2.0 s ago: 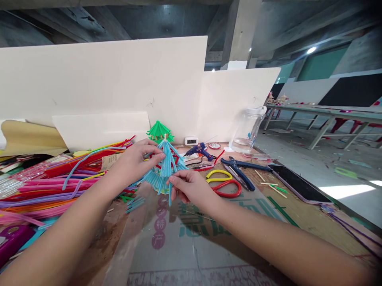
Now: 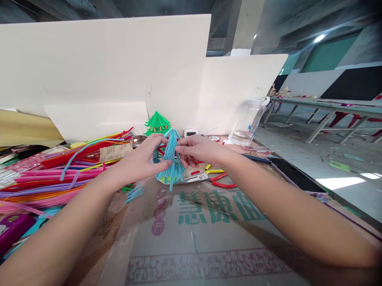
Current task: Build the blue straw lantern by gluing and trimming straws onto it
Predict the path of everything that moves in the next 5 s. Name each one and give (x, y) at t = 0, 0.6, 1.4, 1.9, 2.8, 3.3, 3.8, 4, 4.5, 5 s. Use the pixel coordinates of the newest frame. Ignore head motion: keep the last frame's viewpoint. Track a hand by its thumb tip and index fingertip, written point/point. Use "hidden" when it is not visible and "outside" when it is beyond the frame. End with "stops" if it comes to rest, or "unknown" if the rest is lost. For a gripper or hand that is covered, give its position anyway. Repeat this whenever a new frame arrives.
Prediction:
left hand: (170, 161)/(171, 148) (173, 160)/(172, 149) (173, 158)/(167, 147) (158, 137)/(156, 145) (168, 147)/(166, 157) (168, 147)/(166, 156) (164, 149)/(165, 156) (162, 149)/(165, 155) (165, 150)/(166, 157) (165, 155)/(165, 156)
right hand: (175, 149)/(178, 158) (174, 148)/(183, 160) (179, 141)/(185, 151) (175, 151)/(169, 153) (172, 155)/(165, 156) (171, 159)/(164, 159) (171, 155)/(173, 157) (171, 158)/(168, 159) (171, 160)/(167, 161) (172, 151)/(175, 152)

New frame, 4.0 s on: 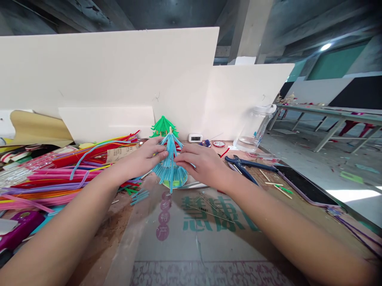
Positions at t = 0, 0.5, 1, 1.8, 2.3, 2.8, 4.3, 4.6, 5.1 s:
left hand: (170, 153)/(172, 159) (172, 154)/(172, 161) (172, 159)/(172, 160) (177, 160)/(175, 160) (176, 160)/(176, 160) (170, 154)/(171, 151) (154, 134)/(147, 139) (155, 138)/(151, 140) (153, 133)/(149, 144)
right hand: (178, 162)/(174, 163) (178, 164)/(173, 165) (179, 155)/(182, 156) (183, 148)/(186, 146) (190, 138)/(193, 140) (198, 132)/(197, 145) (195, 135)/(195, 143) (196, 139)/(190, 140) (191, 140)/(187, 145)

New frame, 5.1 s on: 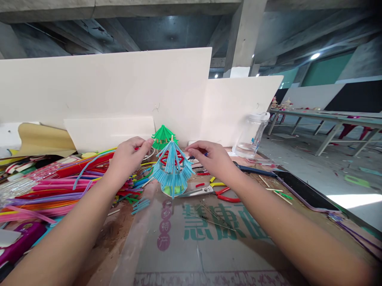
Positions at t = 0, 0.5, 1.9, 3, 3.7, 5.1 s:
left hand: (153, 143)/(150, 153) (164, 150)/(164, 154) (174, 158)/(172, 160) (170, 161)/(168, 160) (171, 161)/(168, 162) (170, 163)/(169, 167)
right hand: (189, 149)/(185, 154) (190, 152)/(179, 146) (181, 159)/(176, 154) (179, 173)/(183, 180) (170, 172)/(175, 178) (170, 175)/(172, 182)

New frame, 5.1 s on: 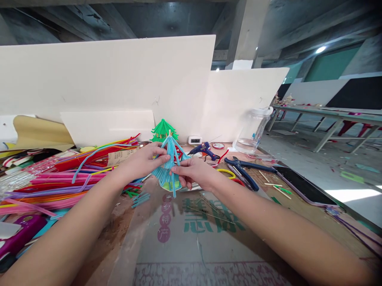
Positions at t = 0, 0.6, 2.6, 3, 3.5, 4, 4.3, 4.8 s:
red and yellow handled scissors: (220, 177) (220, 177) hidden (219, 181) (211, 177) (211, 176) (211, 181) (208, 194)
right hand: (170, 169)/(172, 176) (176, 169)/(183, 178) unknown

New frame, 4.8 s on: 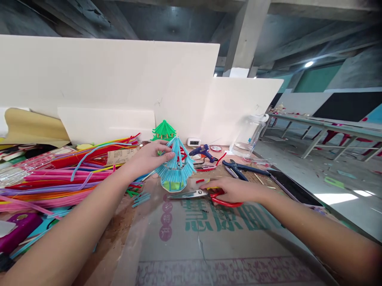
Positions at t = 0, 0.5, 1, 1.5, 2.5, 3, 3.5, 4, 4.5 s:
small metal thread snips: hidden hidden hidden (202, 165) (185, 156) (186, 159) stops
right hand: (215, 200)/(199, 190) (206, 184)/(202, 184) (204, 166)/(200, 167) (211, 168)/(205, 167) (193, 156)/(187, 153) (192, 159)/(186, 155) stops

